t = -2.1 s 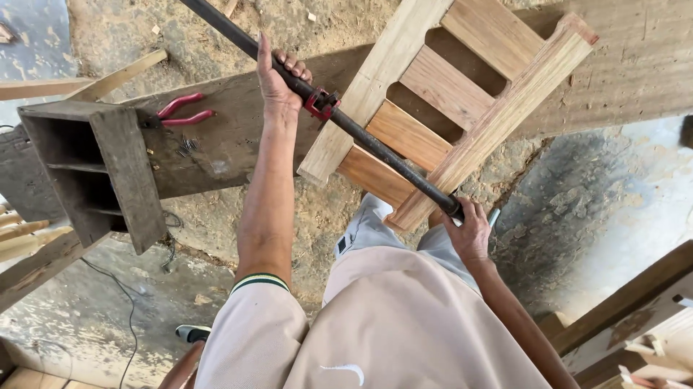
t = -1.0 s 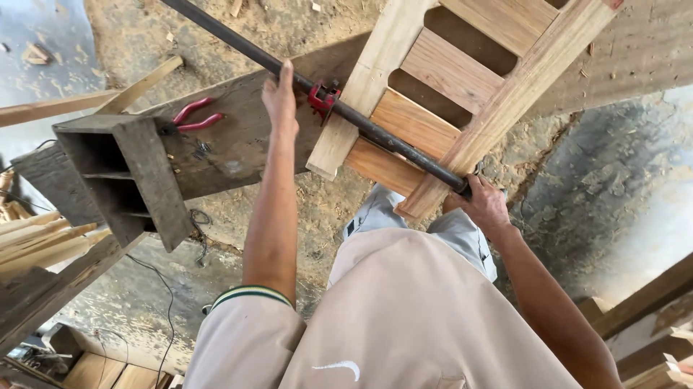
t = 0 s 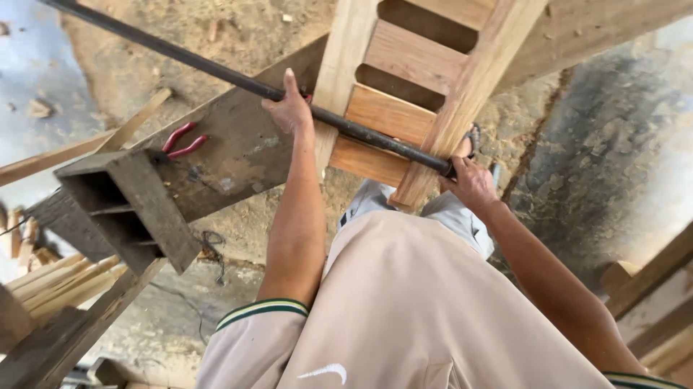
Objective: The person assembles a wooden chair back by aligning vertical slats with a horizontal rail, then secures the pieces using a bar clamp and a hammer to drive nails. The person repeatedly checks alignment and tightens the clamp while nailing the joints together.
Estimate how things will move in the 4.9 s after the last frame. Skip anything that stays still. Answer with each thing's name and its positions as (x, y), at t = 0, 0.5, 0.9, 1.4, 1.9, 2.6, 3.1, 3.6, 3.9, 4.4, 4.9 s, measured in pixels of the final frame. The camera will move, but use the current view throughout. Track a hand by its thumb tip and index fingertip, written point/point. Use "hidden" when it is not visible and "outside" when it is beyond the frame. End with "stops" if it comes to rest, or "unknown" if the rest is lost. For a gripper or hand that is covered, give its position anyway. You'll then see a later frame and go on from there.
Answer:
pipe bar clamp with red jaw: (298, 105) (295, 98) (291, 102) (294, 103) (302, 105) (287, 97) (284, 97) (280, 95) (282, 99) stops
left hand: (289, 73)/(270, 96) (292, 77)/(276, 89) (289, 87)/(279, 92) (291, 86)/(278, 96) (350, 116)/(323, 107) (437, 174)/(456, 145) (435, 175)/(450, 150) (438, 174)/(450, 150) (439, 177)/(450, 152) stops
right hand: (439, 182)/(452, 165) (435, 176)/(451, 165) (438, 176)/(453, 162) (442, 175)/(457, 156) (446, 177)/(461, 156) (442, 175)/(457, 161) (483, 189)/(489, 173) (485, 181)/(485, 178) (489, 181)/(497, 176) (497, 181)/(504, 167) (498, 177)/(507, 168)

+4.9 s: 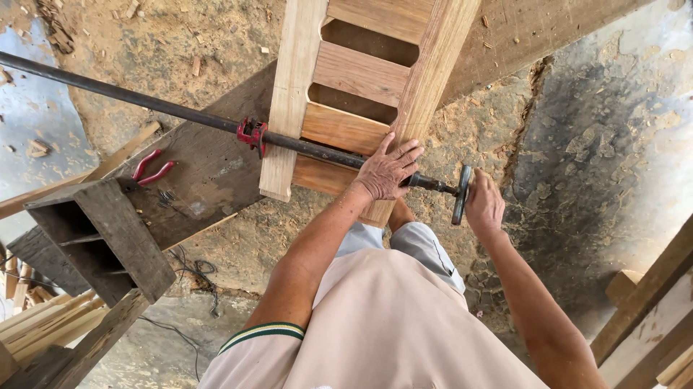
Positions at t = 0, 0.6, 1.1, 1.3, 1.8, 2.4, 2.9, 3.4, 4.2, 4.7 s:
pipe bar clamp with red jaw: (253, 134) (255, 138) (238, 128) (241, 126) (245, 127) (235, 125) (242, 126) (242, 125) (245, 120) (274, 132)
left hand: (406, 193)/(414, 168) (411, 191)/(420, 162) (257, 121)/(236, 129) (259, 114)/(234, 128) (263, 115)/(241, 129) (259, 116)/(240, 132) (259, 116)/(241, 132) (261, 117)/(242, 132) (243, 123)/(243, 119) (279, 156)/(258, 150)
right hand: (465, 184)/(474, 174) (456, 175)/(452, 191) (467, 164)/(472, 158) (466, 156)/(474, 156) (454, 158)/(464, 174) (456, 164)/(458, 157) (456, 166)/(453, 179) (468, 153)/(469, 158) (462, 140)/(470, 147) (488, 149)/(501, 143)

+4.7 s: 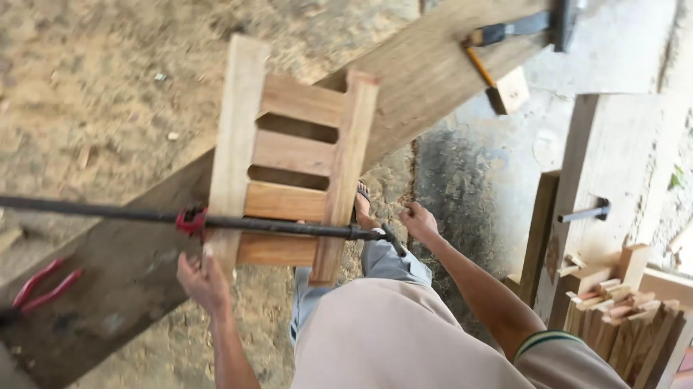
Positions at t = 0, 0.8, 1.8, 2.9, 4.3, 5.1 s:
claw hammer: (565, 22) (565, 22) (565, 22) outside (298, 240) (296, 213)
left hand: (209, 252)/(182, 251) (308, 311)/(291, 318) (418, 277)/(410, 275) (540, 124)/(531, 127) (171, 312)/(175, 308) (136, 301)/(138, 305)
right hand: (400, 211)/(407, 204) (469, 172)/(468, 170) (531, 48)/(552, 39) outside (345, 184)/(314, 164) (376, 179)/(353, 151)

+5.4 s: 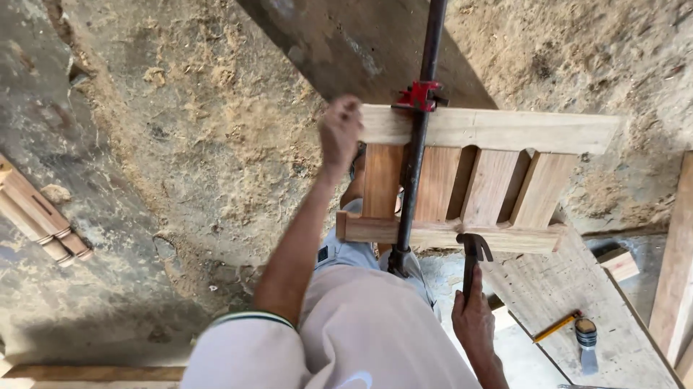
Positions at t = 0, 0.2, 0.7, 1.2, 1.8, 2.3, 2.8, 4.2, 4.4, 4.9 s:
claw hammer: (471, 265) (473, 263) (476, 263) (477, 265) (431, 203) (399, 163) (414, 176) (390, 126) (391, 136) (393, 140)
left hand: (353, 102)/(355, 100) (379, 136)/(381, 136) (380, 132)/(381, 126) (379, 133)/(377, 129) (382, 134)/(378, 129) (382, 125)/(370, 117) (373, 130)/(366, 120) (366, 130)/(362, 117) (368, 130)/(364, 119) (360, 132)/(355, 122)
right hand: (459, 294)/(484, 266) (462, 292)/(487, 267) (464, 291)/(487, 268) (466, 292)/(489, 269) (425, 233)/(444, 211) (404, 191)/(408, 171) (412, 197)/(417, 183) (410, 170)/(411, 126) (411, 177)/(415, 136) (415, 171)/(410, 137)

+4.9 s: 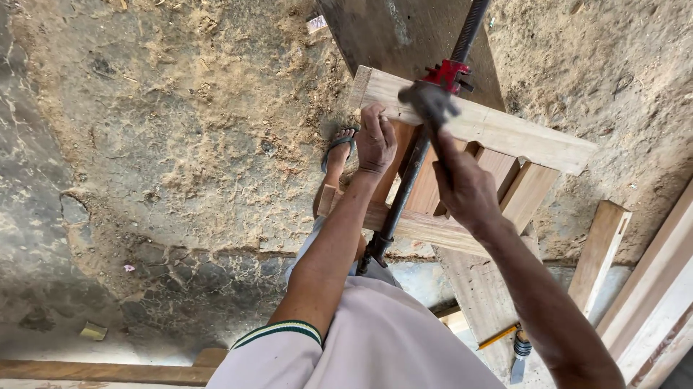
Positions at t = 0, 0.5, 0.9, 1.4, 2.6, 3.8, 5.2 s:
claw hammer: (434, 124) (427, 127) (425, 136) (424, 133) (426, 142) (451, 192) (444, 180)
left hand: (383, 117)/(382, 106) (385, 120)/(384, 110) (386, 121)/(386, 111) (384, 122)/(383, 114) (392, 119)/(391, 110) (377, 50)/(376, 49) (458, 102)/(460, 98)
right hand: (438, 163)/(448, 126) (433, 174)/(438, 136) (434, 172)/(446, 140) (427, 175)/(435, 143) (429, 178)/(431, 156) (441, 228)/(464, 199) (435, 215)/(453, 192)

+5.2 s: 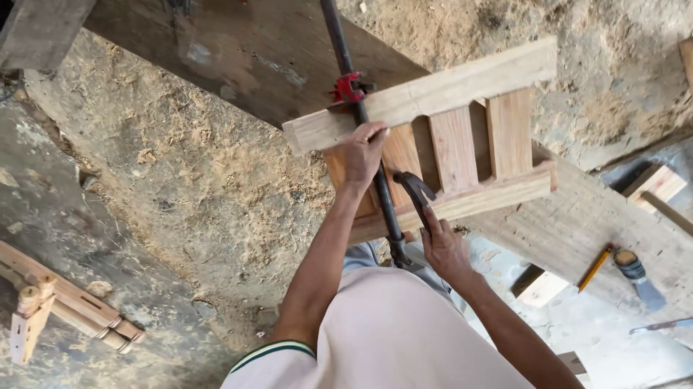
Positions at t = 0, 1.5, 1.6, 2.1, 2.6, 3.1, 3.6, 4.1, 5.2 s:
claw hammer: (417, 198) (416, 191) (426, 179) (415, 127) (429, 130) (428, 145) (421, 139) (414, 126) (409, 142)
left hand: (385, 132)/(385, 128) (381, 120)/(377, 104) (381, 120)/(375, 103) (382, 118)/(374, 102) (385, 140)/(381, 129) (389, 156)/(389, 147) (393, 156)/(392, 145) (393, 158)/(394, 148) (396, 159)/(396, 150)
right hand: (424, 233)/(429, 206) (417, 227)/(430, 200) (422, 216)/(439, 189) (416, 171)/(427, 142) (425, 173)/(438, 149) (425, 178)/(437, 163) (426, 175)/(431, 155) (422, 165)/(426, 142) (422, 174)/(423, 153)

